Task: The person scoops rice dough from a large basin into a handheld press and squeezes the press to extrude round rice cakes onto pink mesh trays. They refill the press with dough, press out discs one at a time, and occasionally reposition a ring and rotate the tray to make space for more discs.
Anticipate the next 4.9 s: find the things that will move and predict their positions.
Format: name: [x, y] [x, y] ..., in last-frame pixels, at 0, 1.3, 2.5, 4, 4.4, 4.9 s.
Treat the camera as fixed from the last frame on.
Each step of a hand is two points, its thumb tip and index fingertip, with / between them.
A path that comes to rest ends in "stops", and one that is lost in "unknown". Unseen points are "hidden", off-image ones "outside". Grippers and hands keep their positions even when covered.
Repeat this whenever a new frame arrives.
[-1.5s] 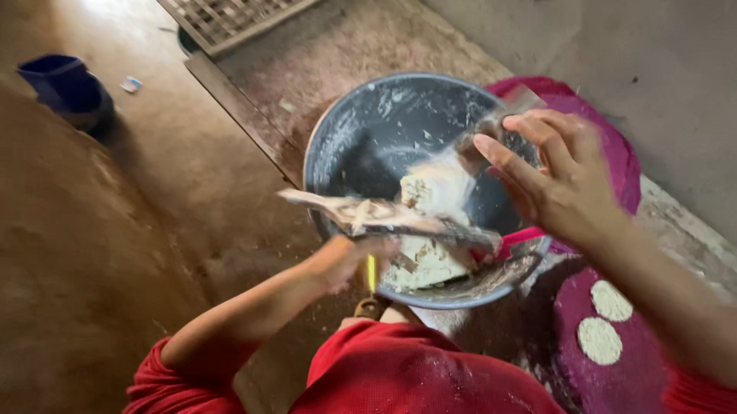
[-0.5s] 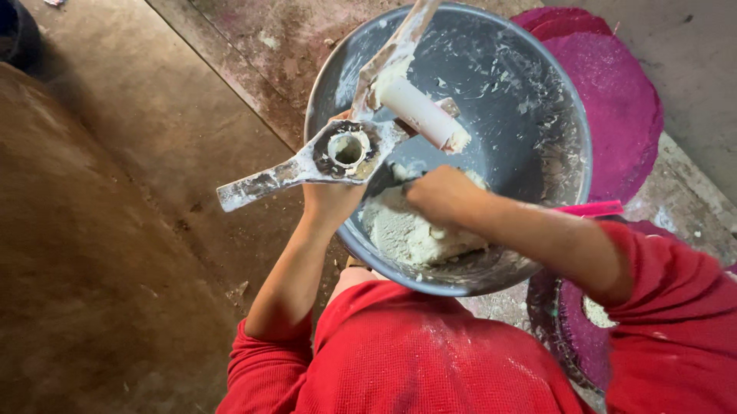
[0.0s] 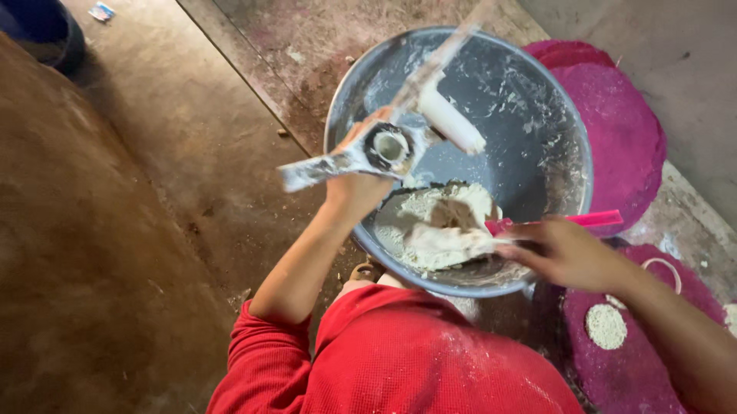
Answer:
handheld dough press with brass barrel: [391, 138] [398, 135] [412, 165] [532, 283] [552, 379] [613, 379]
dough-covered flat spatula: [472, 241] [455, 157] [432, 186] [391, 175] stops
left hand: [406, 153]/[391, 113] [408, 160]/[391, 114] [421, 185]/[431, 168] [492, 301]/[509, 262] [541, 396]/[544, 370] [595, 392]/[630, 389]
right hand: [506, 255]/[500, 240] [474, 199]/[471, 174] [464, 204]/[461, 195] [680, 304]/[626, 215] outside outside/[581, 394]

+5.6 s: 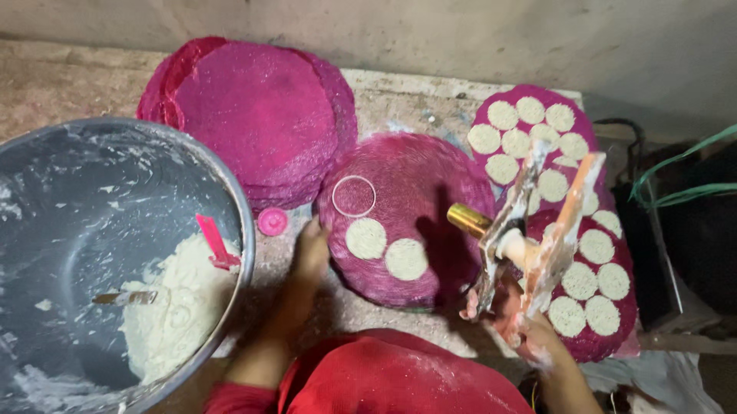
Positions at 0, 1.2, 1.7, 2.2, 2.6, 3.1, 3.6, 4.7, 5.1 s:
handheld dough press with brass barrel: [521, 244] [409, 254] [376, 219] [382, 205] [388, 216] [382, 200] [476, 200] [507, 211] [404, 191]
white plastic ring mold: [354, 195] [354, 195] [354, 195] [354, 195] [354, 195] [354, 195] [369, 238] [379, 196] [377, 196]
left hand: [332, 214]/[337, 203] [300, 181]/[355, 161] [288, 174]/[303, 178] [304, 159]/[315, 166] [311, 168]/[323, 175] [301, 151]/[317, 159] [380, 244]/[389, 223] [389, 213]/[374, 159] [320, 132]/[352, 148]
right hand: [513, 316]/[498, 273] [462, 258]/[445, 296] [415, 232]/[438, 264] [415, 223]/[427, 234] [421, 227]/[442, 258] [422, 221]/[433, 228] [507, 261]/[470, 256] [533, 264]/[485, 256] [445, 200]/[453, 237]

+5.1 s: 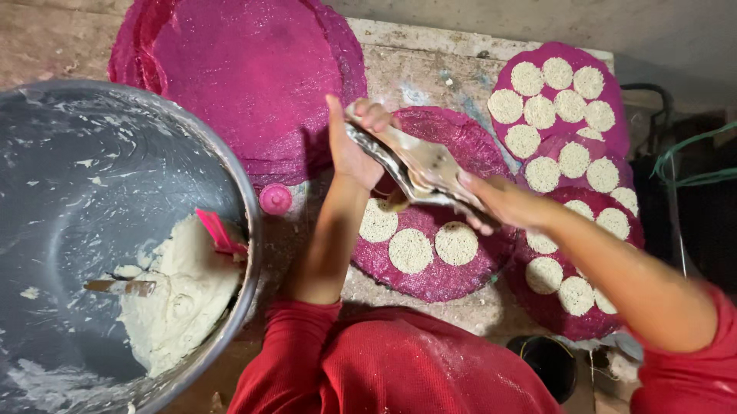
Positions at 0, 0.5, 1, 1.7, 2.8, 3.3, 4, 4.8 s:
handheld dough press with brass barrel: [417, 167] [400, 158] [382, 150] [348, 345] [116, 283] [66, 299] [40, 264] [17, 252]
dough-covered flat spatula: [120, 286] [120, 286] [120, 286] [120, 286] hidden [157, 231] [68, 227] [130, 226]
left hand: [325, 98]/[361, 117] [308, 110]/[335, 129] [293, 101]/[320, 119] [357, 376]/[370, 312] [147, 316]/[172, 312] [105, 332]/[103, 316] [93, 285]/[93, 274] [80, 258]/[47, 231]
right hand: [460, 178]/[465, 216] [441, 164]/[461, 192] [425, 158]/[439, 180] [427, 365]/[420, 290] [137, 186]/[69, 173] [241, 187]/[240, 192] [183, 192]/[158, 180] [199, 206]/[179, 191]

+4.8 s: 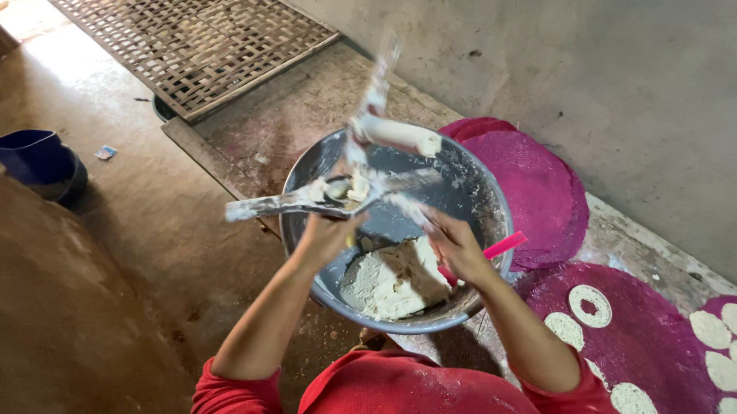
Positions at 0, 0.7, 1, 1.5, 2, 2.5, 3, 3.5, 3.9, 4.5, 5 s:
handheld dough press with brass barrel: [349, 184] [350, 186] [387, 220] [301, 198] [300, 215] [352, 221] [391, 267] [382, 246] [367, 237] [357, 210] [345, 201]
dough-covered flat spatula: [409, 210] [389, 237] [396, 231] [387, 245] [373, 256] [427, 251] [405, 279] [394, 257] [400, 240] [373, 221] [379, 230]
left hand: [367, 208]/[368, 184] [343, 198]/[325, 158] [373, 229]/[372, 186] [320, 209]/[309, 191] [322, 219]/[298, 192] [361, 229]/[338, 189] [400, 286]/[402, 263] [398, 265]/[404, 233] [376, 246]/[374, 217] [365, 219]/[356, 199] [356, 217]/[330, 176]
right hand: [426, 229]/[417, 213] [419, 251]/[409, 233] [403, 239]/[398, 232] [436, 254]/[431, 251] [396, 284]/[400, 283] [462, 260]/[441, 262] [429, 293]/[417, 280] [427, 264]/[429, 259] [463, 257]/[451, 245] [402, 253]/[392, 229] [408, 259]/[398, 235]

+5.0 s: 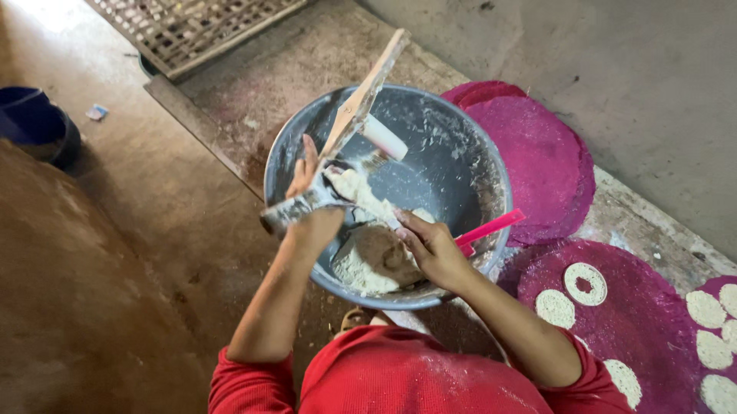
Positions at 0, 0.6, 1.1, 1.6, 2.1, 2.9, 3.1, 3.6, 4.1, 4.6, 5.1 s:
handheld dough press with brass barrel: [336, 170] [294, 171] [302, 177] [295, 174] [389, 211] [533, 401] [568, 368] [611, 333] [597, 290] [610, 297] [670, 329]
left hand: [348, 187]/[321, 143] [316, 182]/[306, 169] [326, 182]/[308, 156] [319, 181]/[306, 164] [382, 257]/[393, 244] [523, 413]/[546, 371] [563, 403]/[588, 360] [600, 241]/[660, 233] [576, 201]/[593, 204] [592, 191]/[590, 218] [525, 282]/[547, 261]
right hand: [401, 232]/[391, 207] [363, 216]/[364, 211] [340, 204]/[338, 199] [360, 212]/[350, 216] [503, 199]/[496, 136] outside outside/[612, 378] [655, 396]/[594, 397] [631, 341]/[594, 369] [653, 352]/[604, 355] [698, 396]/[621, 343]

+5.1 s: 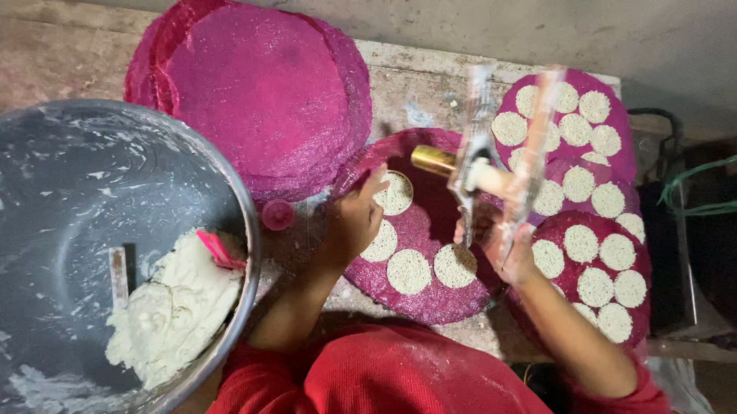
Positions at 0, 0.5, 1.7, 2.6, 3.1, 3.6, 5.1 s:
handheld dough press with brass barrel: [493, 175] [566, 223] [601, 261] [612, 219] [616, 235] [596, 237] [598, 242]
white plastic ring mold: [391, 192] [388, 194] [363, 205] [148, 94] [135, 117] [185, 122] [355, 191]
round dark pink mesh tray: [421, 225] [421, 225] [425, 219] [433, 224] [433, 224] [433, 224] [408, 198]
left hand: [376, 203]/[381, 170] [399, 215]/[376, 157] [352, 231]/[318, 199] [171, 154]/[167, 148] [144, 133]/[154, 126] [188, 128]/[187, 121] [332, 202]/[334, 188]
right hand: [529, 226]/[470, 207] [574, 290]/[505, 236] [599, 331]/[535, 259] [615, 288]/[569, 228] [616, 309]/[561, 248] [595, 304]/[550, 245] [577, 309]/[554, 247]

